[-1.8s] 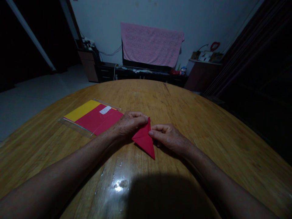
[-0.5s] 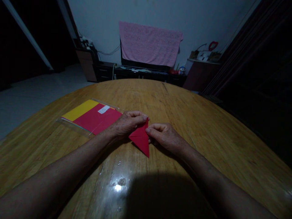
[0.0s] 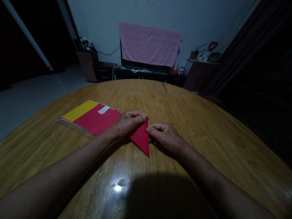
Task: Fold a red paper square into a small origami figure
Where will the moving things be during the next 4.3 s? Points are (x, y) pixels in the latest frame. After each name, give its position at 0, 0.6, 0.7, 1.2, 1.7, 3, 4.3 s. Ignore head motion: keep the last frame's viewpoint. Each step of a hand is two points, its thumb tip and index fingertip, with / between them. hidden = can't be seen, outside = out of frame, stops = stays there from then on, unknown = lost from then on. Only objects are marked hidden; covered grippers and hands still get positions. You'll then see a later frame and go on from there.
left hand: (148, 118)/(145, 121) (147, 120)/(149, 118) (145, 121)/(148, 118) (149, 118)/(144, 121) (150, 122)/(147, 124) (151, 121)/(151, 122) (152, 124)/(150, 126)
right hand: (146, 129)/(146, 137) (146, 128)/(146, 136) (147, 127)/(147, 135) (146, 128)/(146, 135) (150, 122)/(151, 124) (151, 120)/(152, 123) (151, 123)/(152, 128)

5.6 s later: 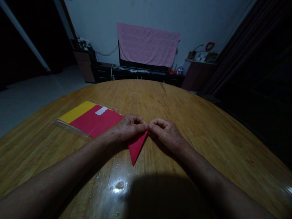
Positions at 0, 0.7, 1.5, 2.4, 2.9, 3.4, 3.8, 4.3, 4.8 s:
folded red origami paper: (137, 145) (135, 145) (138, 138) (142, 127) (138, 125) (139, 122) (146, 111) (149, 123) (149, 125)
left hand: (149, 127)/(146, 129) (146, 127)/(145, 130) (147, 127)/(145, 128) (144, 122)/(142, 124) (141, 120)/(142, 119) (142, 116)/(143, 117) (140, 110)/(142, 107) (146, 118)/(145, 123) (147, 120)/(146, 124)
right hand: (148, 125)/(150, 129) (147, 125)/(148, 131) (148, 122)/(148, 128) (155, 117)/(154, 122) (153, 125)/(149, 120) (155, 122)/(150, 121) (155, 120)/(153, 122) (154, 118)/(150, 119) (153, 119)/(149, 120)

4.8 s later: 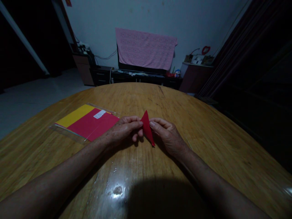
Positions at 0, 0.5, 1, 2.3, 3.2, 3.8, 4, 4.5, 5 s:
folded red origami paper: (147, 128) (147, 129) (146, 129) (139, 116) (148, 130) (148, 133) stops
left hand: (144, 124)/(144, 127) (145, 124)/(145, 128) (144, 124)/(141, 130) (134, 113)/(134, 121) (145, 125)/(141, 131) (145, 127)/(143, 131) stops

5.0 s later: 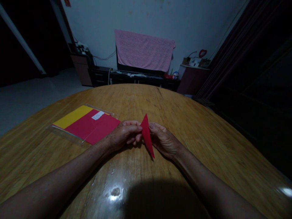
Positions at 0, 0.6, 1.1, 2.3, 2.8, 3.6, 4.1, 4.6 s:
folded red origami paper: (146, 135) (146, 132) (146, 130) (140, 122) (142, 126) (144, 128) (145, 129) (142, 128)
left hand: (143, 128)/(141, 133) (143, 127)/(141, 132) (143, 127)/(142, 130) (142, 126)/(141, 114) (141, 129)/(141, 112) (143, 130)/(143, 115) (140, 130)/(141, 117) (139, 129)/(141, 127)
right hand: (149, 124)/(142, 129) (149, 123)/(142, 128) (146, 126)/(142, 123) (146, 130)/(142, 123) (147, 131)/(142, 122) (148, 130)/(144, 126) (150, 130)/(147, 127) (150, 133)/(146, 128)

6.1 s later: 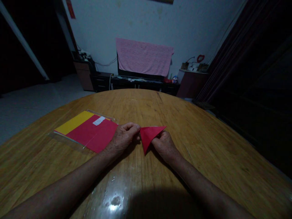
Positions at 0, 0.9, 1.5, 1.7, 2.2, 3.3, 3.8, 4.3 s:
folded red origami paper: (149, 136) (153, 135) (153, 131) (152, 131) (145, 134) (149, 142) (150, 145) (150, 146)
left hand: (142, 126)/(140, 133) (144, 129)/(143, 131) (144, 138)/(148, 123) (142, 137)/(146, 121) (138, 134)/(143, 129) (141, 142)/(145, 139) (143, 144)/(148, 142) (141, 146)/(151, 144)
right hand: (144, 135)/(144, 134) (148, 133)/(149, 129) (150, 133)/(152, 126) (149, 133)/(151, 125) (152, 135)/(148, 131) (155, 141)/(150, 140) (154, 144)/(150, 141) (157, 144)/(152, 144)

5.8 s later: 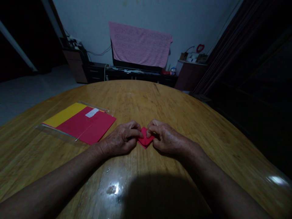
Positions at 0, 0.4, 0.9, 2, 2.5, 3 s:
right hand: (155, 138)/(149, 140) (156, 138)/(150, 141) (157, 139)/(150, 142) (150, 139)/(148, 141) stops

